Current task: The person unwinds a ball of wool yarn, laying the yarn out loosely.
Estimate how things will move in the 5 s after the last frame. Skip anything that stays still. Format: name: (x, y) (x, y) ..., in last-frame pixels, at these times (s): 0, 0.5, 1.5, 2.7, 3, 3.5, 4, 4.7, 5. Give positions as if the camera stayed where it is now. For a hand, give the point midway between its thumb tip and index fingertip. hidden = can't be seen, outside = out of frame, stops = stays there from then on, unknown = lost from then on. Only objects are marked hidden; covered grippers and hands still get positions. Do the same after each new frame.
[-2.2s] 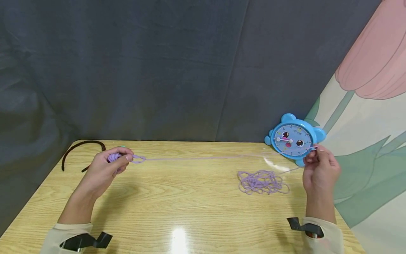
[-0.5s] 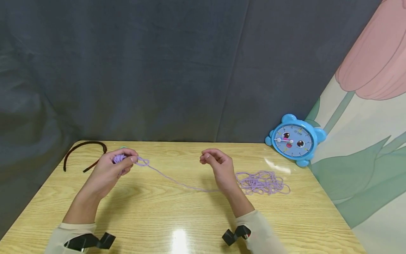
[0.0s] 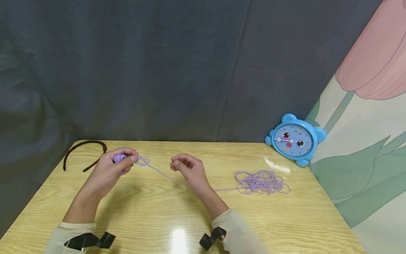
purple wool yarn ball: (119, 158) (118, 157) (119, 159) (119, 159) (119, 159) (121, 159) (126, 157) stops
right hand: (177, 162) (161, 170) (190, 161) (239, 150) (252, 149) (268, 148) (285, 146) (300, 145) (306, 145)

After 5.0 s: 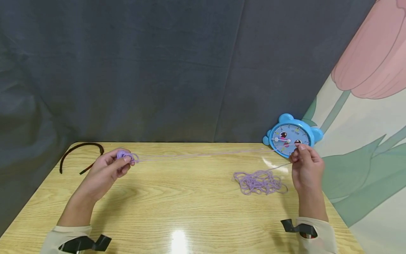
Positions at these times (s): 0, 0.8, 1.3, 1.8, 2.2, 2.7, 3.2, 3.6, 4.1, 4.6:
right hand: (303, 145) (308, 150) (289, 149) (237, 147) (206, 152) (180, 159) (160, 167) (162, 169) (181, 161) (197, 158)

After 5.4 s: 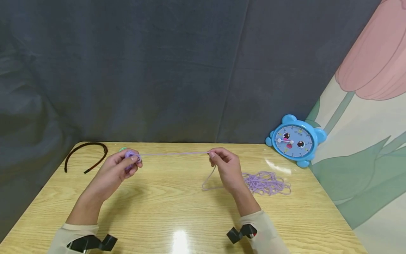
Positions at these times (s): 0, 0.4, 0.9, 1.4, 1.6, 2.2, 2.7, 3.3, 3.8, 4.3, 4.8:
purple wool yarn ball: (131, 157) (132, 158) (134, 160) (136, 162) (137, 162) (136, 164) stops
blue bear-shaped toy clock: (294, 141) (294, 141) (294, 141) (294, 141) (294, 141) (294, 141) (294, 141) (293, 144) (276, 168) stops
left hand: (142, 159) (143, 158) (148, 159) (150, 161) (150, 162) (150, 164) (149, 164) (144, 164) stops
right hand: (214, 154) (219, 152) (233, 147) (253, 144) (260, 144) (284, 145) (306, 144) (324, 147) (318, 151) (307, 164) (305, 172)

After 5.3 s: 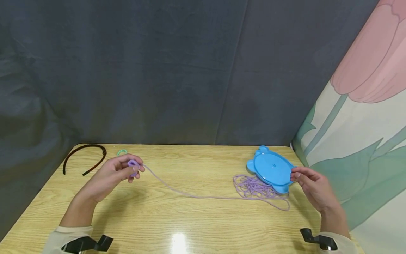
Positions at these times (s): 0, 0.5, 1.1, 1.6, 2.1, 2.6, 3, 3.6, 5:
purple wool yarn ball: (133, 165) (137, 166) (142, 166) (144, 167) (144, 168) (146, 170) (141, 169) (141, 168) (144, 165)
left hand: (145, 166) (148, 167) (153, 169) (154, 171) (154, 171) (154, 173) (151, 171) (149, 171) (148, 166)
right hand: (298, 173) (262, 167) (191, 166) (163, 172) (166, 172) (180, 166) (190, 164) (202, 163) (229, 158)

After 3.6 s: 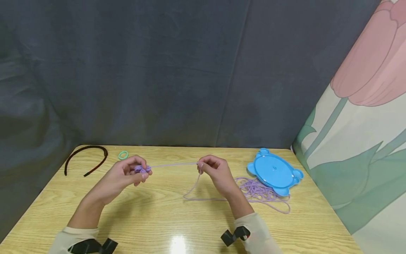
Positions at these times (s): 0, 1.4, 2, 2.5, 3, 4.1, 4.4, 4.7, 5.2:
left hand: (151, 172) (149, 167) (148, 169) (149, 163) (147, 162) (144, 163) (143, 162) (144, 164) (139, 162)
right hand: (203, 165) (230, 160) (247, 154) (259, 156) (271, 157) (296, 157) (302, 158) (311, 161) (320, 167)

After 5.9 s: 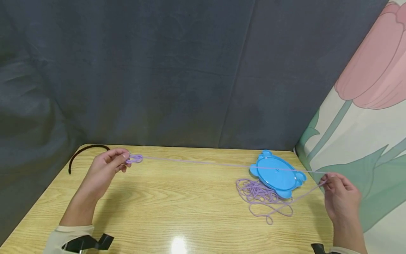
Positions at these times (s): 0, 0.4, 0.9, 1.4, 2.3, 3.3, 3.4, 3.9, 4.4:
right hand: (331, 174) (336, 174) (325, 176) (283, 167) (164, 178) (177, 179) (181, 177) (205, 171) (233, 166)

